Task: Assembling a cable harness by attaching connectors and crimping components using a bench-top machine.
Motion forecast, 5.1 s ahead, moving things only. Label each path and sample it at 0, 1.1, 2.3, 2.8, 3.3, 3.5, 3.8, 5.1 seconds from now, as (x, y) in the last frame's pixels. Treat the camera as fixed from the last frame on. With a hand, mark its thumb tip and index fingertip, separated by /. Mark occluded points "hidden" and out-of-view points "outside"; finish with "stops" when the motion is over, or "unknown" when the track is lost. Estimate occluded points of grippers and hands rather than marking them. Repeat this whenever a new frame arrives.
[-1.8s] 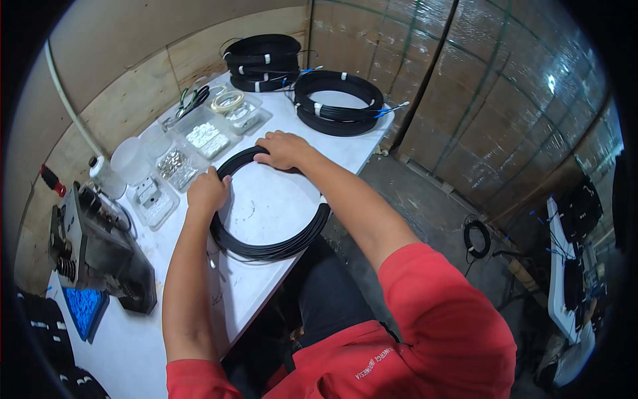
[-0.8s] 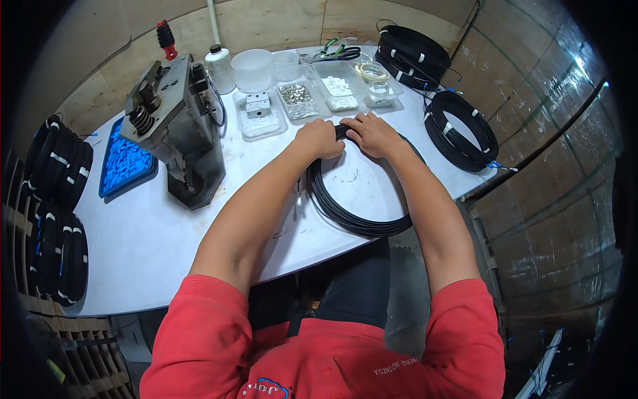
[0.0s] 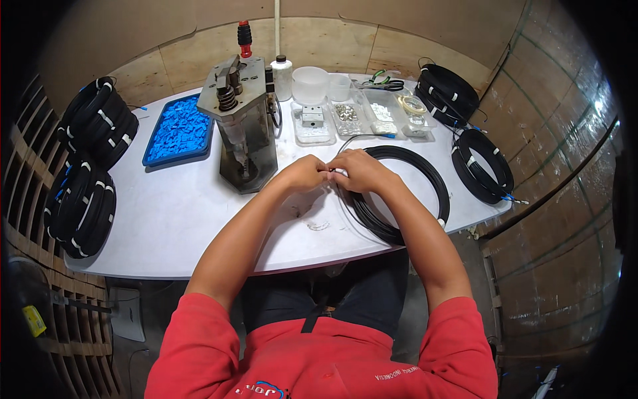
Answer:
coiled black cable with blue connectors: (395, 194) (393, 194) (401, 191) (405, 188) (413, 184) (409, 183) (419, 192) (405, 186)
left hand: (329, 177)/(325, 179) (312, 181)/(311, 179) (308, 222)/(303, 214) (309, 247)/(303, 235) (320, 258)/(316, 246) (317, 256)/(312, 245) (316, 253)/(310, 242) (255, 182)/(254, 179)
right hand: (331, 179)/(327, 171) (330, 188)/(337, 162) (413, 236)/(403, 221) (398, 230)/(399, 221) (412, 225)/(418, 217) (404, 223)/(413, 218) (389, 219)/(400, 216) (275, 184)/(272, 178)

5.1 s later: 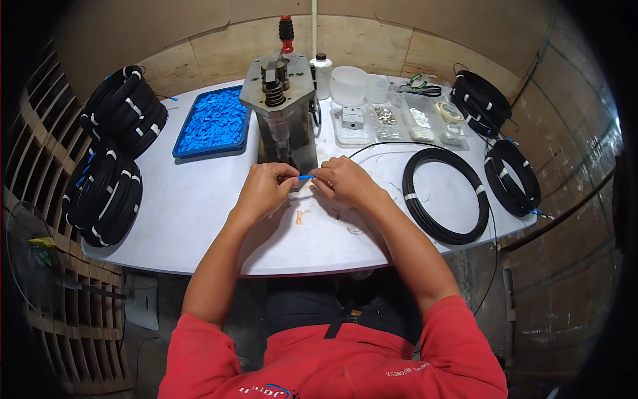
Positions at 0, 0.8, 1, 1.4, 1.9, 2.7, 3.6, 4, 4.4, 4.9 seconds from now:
left hand: (296, 181)/(295, 177) (276, 175)/(278, 169) (272, 173)/(276, 169) stops
right hand: (316, 184)/(314, 177) (308, 175)/(302, 168) stops

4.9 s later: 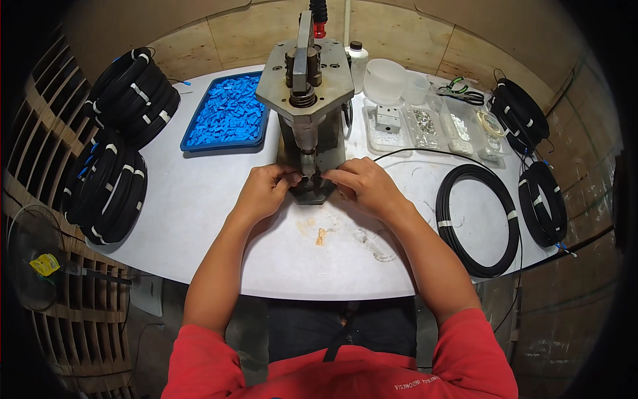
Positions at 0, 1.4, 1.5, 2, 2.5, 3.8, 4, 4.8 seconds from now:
right hand: (345, 189)/(328, 176) (332, 182)/(331, 176) (331, 183)/(331, 177) (329, 184)/(327, 176) (328, 182)/(328, 177) (333, 181)/(334, 173) (333, 179)/(334, 173) (339, 180)/(339, 172)

